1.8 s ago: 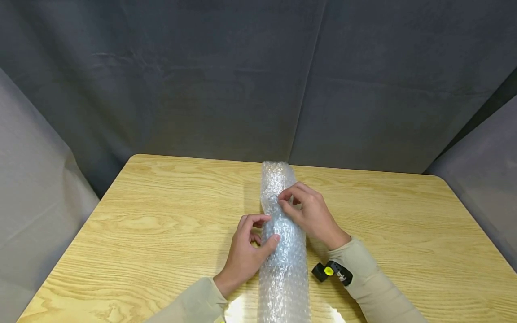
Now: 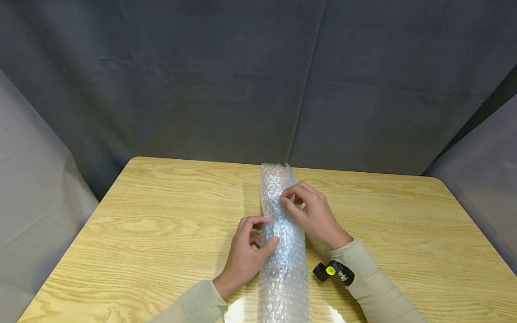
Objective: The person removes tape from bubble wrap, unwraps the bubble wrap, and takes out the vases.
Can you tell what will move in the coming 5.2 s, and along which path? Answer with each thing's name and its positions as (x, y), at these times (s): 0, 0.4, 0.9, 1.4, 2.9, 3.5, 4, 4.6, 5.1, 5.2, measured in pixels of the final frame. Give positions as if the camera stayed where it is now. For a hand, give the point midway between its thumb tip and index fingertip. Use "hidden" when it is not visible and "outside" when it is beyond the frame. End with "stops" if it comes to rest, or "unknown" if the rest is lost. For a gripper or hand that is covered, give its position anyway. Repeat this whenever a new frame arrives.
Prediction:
strip of clear tape: (279, 199) (282, 198) (284, 196) (287, 195) (291, 196) stops
right hand: (289, 199) (290, 198) (293, 196) (296, 195) (301, 194) (300, 194) (301, 192) (301, 195) stops

